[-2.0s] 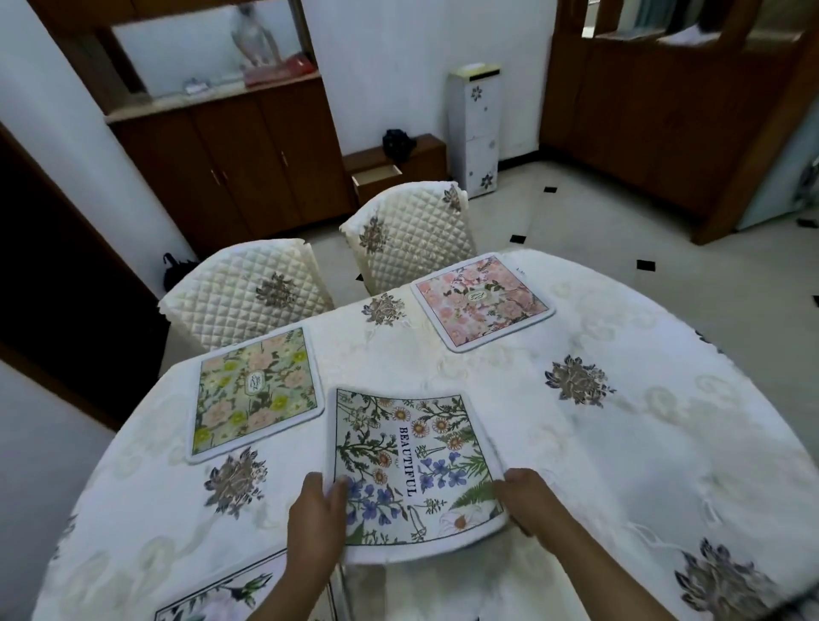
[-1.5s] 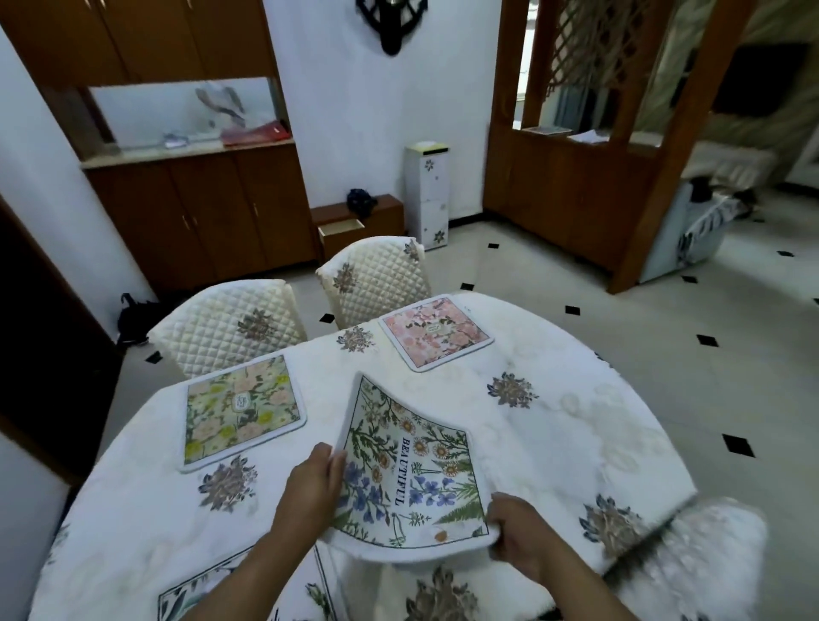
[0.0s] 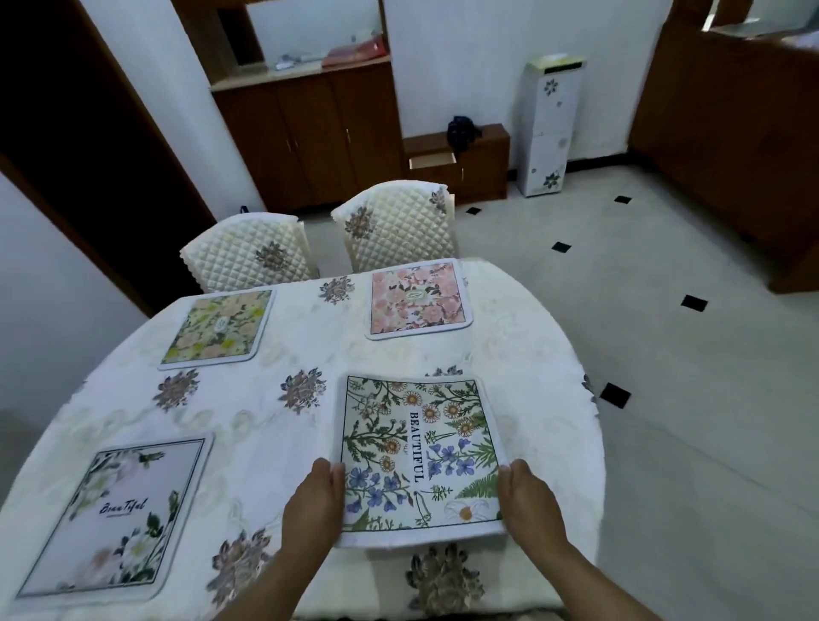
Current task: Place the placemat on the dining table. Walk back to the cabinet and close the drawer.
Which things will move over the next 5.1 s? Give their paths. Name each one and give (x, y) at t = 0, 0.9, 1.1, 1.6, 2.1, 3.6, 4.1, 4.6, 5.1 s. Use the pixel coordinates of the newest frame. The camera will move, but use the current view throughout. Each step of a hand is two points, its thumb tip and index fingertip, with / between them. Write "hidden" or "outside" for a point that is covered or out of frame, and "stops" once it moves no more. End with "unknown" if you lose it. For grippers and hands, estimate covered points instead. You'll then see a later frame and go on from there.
white placemat with blue and orange wildflowers: (417, 455) (413, 500) stops
left hand: (339, 464)/(332, 490) (376, 560)/(342, 524) (402, 567)/(388, 524) (377, 552)/(356, 508) (384, 461)/(372, 432) (370, 524)/(356, 527) (359, 482)/(348, 481) (400, 445)/(393, 445) (575, 423)/(563, 423)
right hand: (504, 465)/(508, 486) (459, 553)/(468, 519) (395, 570)/(398, 530) (447, 551)/(453, 501) (389, 466)/(391, 436) (478, 515)/(477, 483) (479, 458)/(479, 447) (540, 457)/(548, 455) (732, 446)/(750, 455)

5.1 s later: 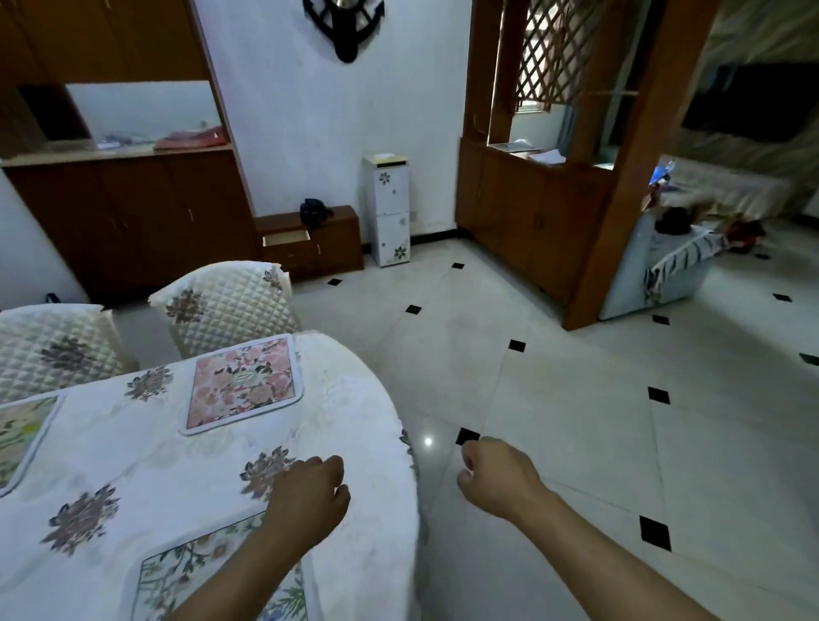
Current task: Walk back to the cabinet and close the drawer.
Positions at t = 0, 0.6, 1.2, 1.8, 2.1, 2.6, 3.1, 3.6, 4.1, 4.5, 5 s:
left hand: (344, 482)/(336, 484) (436, 354)/(434, 358) (420, 257)/(414, 259) (401, 210)/(396, 212) (376, 200)/(371, 204) (329, 178)/(326, 180) (299, 171)/(295, 173) (268, 172)/(265, 174) (262, 179)/(261, 181) (269, 202)/(268, 204) (279, 246)/(275, 244)
right hand: (464, 470)/(476, 475) (533, 340)/(538, 342) (481, 246)/(486, 249) (436, 200)/(440, 203) (405, 192)/(409, 194) (359, 175)/(363, 177) (325, 169)/(325, 168) (292, 171)/(294, 169) (284, 179)/(285, 179) (285, 202)/(286, 202) (287, 243)/(291, 242)

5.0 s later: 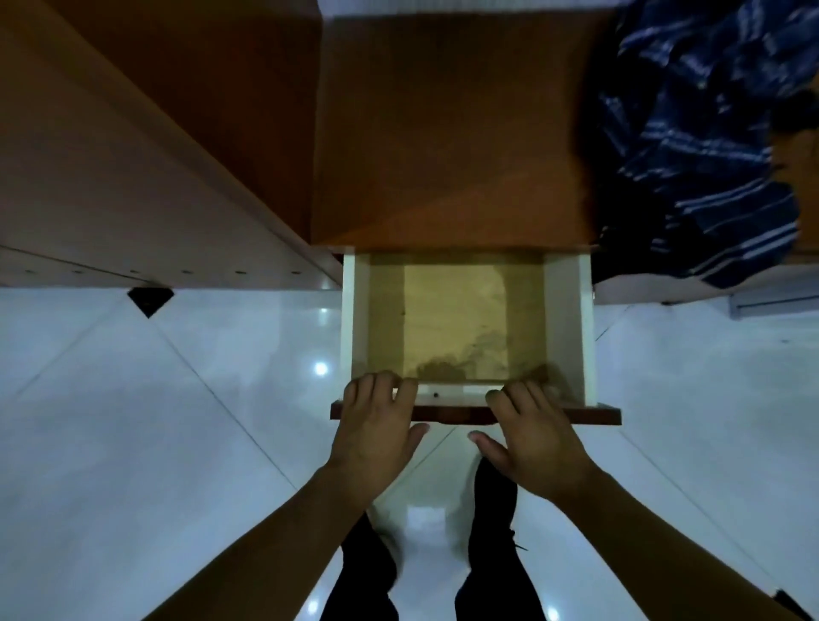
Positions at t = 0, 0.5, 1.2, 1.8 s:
small wooden drawer with pale interior: (468, 333) (468, 298) (461, 258) (461, 259)
left hand: (424, 432)/(406, 398) (423, 362)/(413, 326) (413, 278)/(409, 228) (407, 264)/(417, 226)
right hand: (476, 432)/(495, 410) (472, 355)/(492, 325) (483, 271)/(497, 223) (498, 269)/(497, 239)

